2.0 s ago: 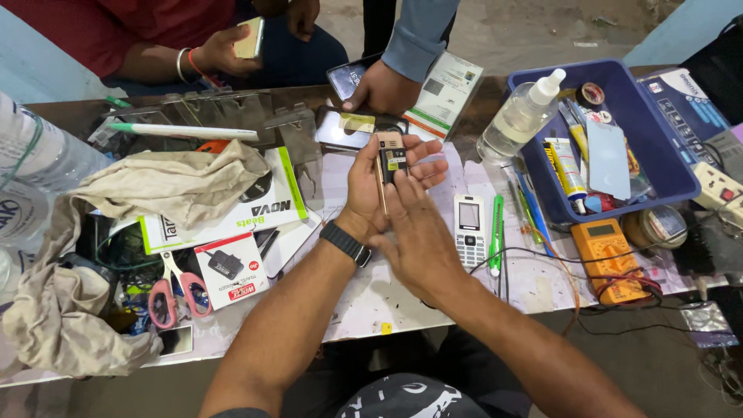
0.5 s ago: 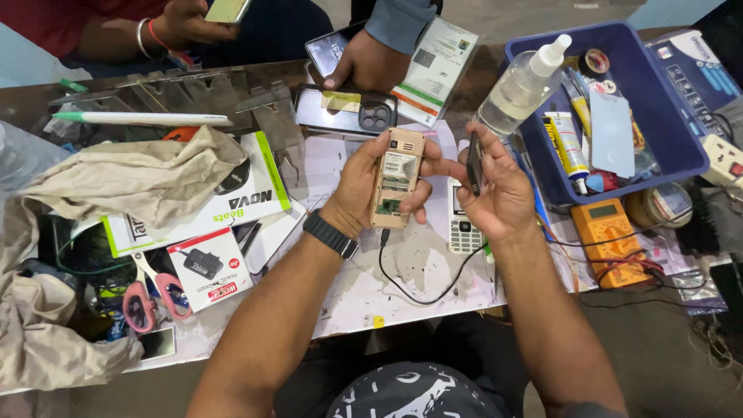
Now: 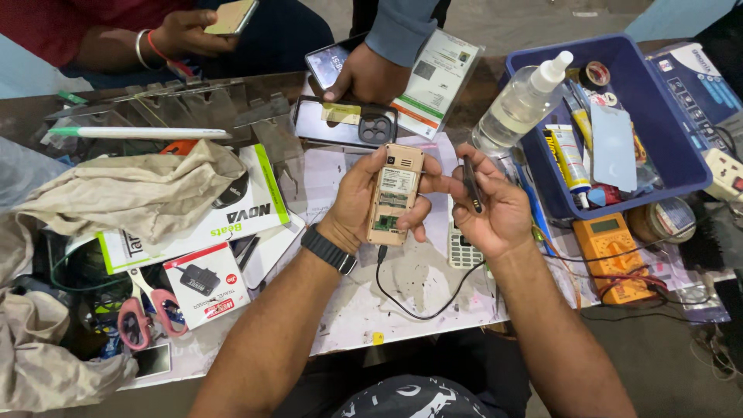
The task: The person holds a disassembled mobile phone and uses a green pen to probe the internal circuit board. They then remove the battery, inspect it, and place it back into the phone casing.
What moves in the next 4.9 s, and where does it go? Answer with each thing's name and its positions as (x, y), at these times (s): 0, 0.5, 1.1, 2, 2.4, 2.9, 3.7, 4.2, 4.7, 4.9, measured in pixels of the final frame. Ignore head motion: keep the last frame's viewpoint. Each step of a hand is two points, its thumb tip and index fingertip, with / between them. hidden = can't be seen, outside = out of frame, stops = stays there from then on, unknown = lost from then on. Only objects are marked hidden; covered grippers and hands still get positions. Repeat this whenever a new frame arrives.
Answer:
left hand: (380, 145)/(438, 168) (382, 147)/(439, 170) (380, 146)/(437, 170) (380, 148)/(439, 169) (375, 145)/(438, 167) (374, 145)/(436, 174) (376, 149)/(433, 176) (381, 156)/(437, 188) stops

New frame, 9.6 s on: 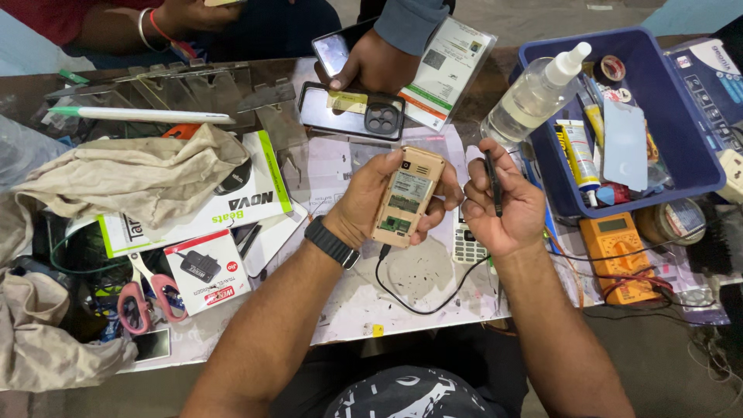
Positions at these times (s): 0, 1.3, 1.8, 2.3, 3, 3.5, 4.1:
gold keypad phone with open casing: (407, 196) (415, 205) (416, 205) (416, 203) (406, 179) (406, 166) (425, 175)
black phone battery: (493, 182) (498, 191) (497, 189) (496, 190) (482, 177) (461, 205) (486, 159)
left hand: (392, 145)/(452, 183) (400, 156)/(463, 191) (401, 155)/(464, 190) (402, 154)/(464, 187) (401, 144)/(423, 148) (405, 145)/(415, 137) (403, 131)/(444, 140)
right hand: (503, 171)/(485, 146) (510, 177)/(485, 153) (511, 178)/(485, 153) (505, 176)/(486, 149) (497, 165)/(489, 141) (468, 196)/(472, 173) (510, 145)/(499, 121)

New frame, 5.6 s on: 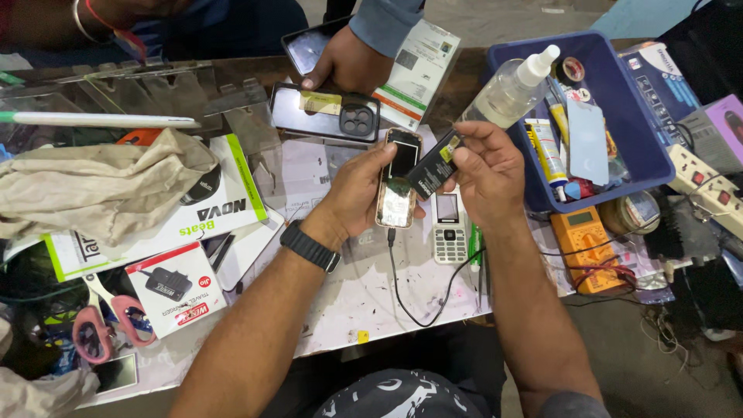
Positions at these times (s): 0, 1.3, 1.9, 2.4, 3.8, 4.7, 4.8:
gold keypad phone with open casing: (398, 179) (390, 177) (389, 179) (400, 188) (416, 168) (385, 181) (388, 187)
black phone battery: (434, 165) (441, 163) (439, 163) (430, 201) (439, 183) (475, 184) (478, 192)
left hand: (389, 144)/(418, 147) (379, 142)/(410, 148) (378, 144)/(412, 147) (406, 158)/(426, 156) (426, 189)/(405, 162) (366, 151)/(413, 144) (369, 157)/(417, 151)
right hand: (461, 152)/(460, 128) (454, 150)/(442, 139) (452, 150)/(439, 138) (436, 160)/(430, 175) (447, 153)/(436, 172) (492, 162)/(477, 132) (490, 172)/(473, 145)

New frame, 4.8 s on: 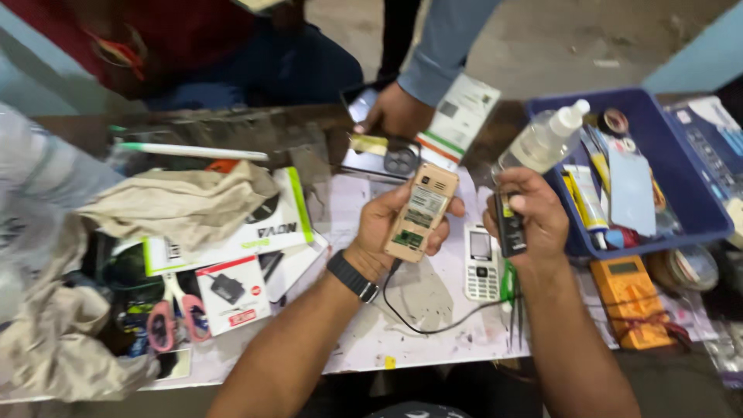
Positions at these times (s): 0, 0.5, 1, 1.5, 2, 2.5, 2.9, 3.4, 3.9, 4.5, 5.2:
left hand: (404, 184)/(450, 180) (401, 189)/(445, 184) (396, 194)/(442, 189) stops

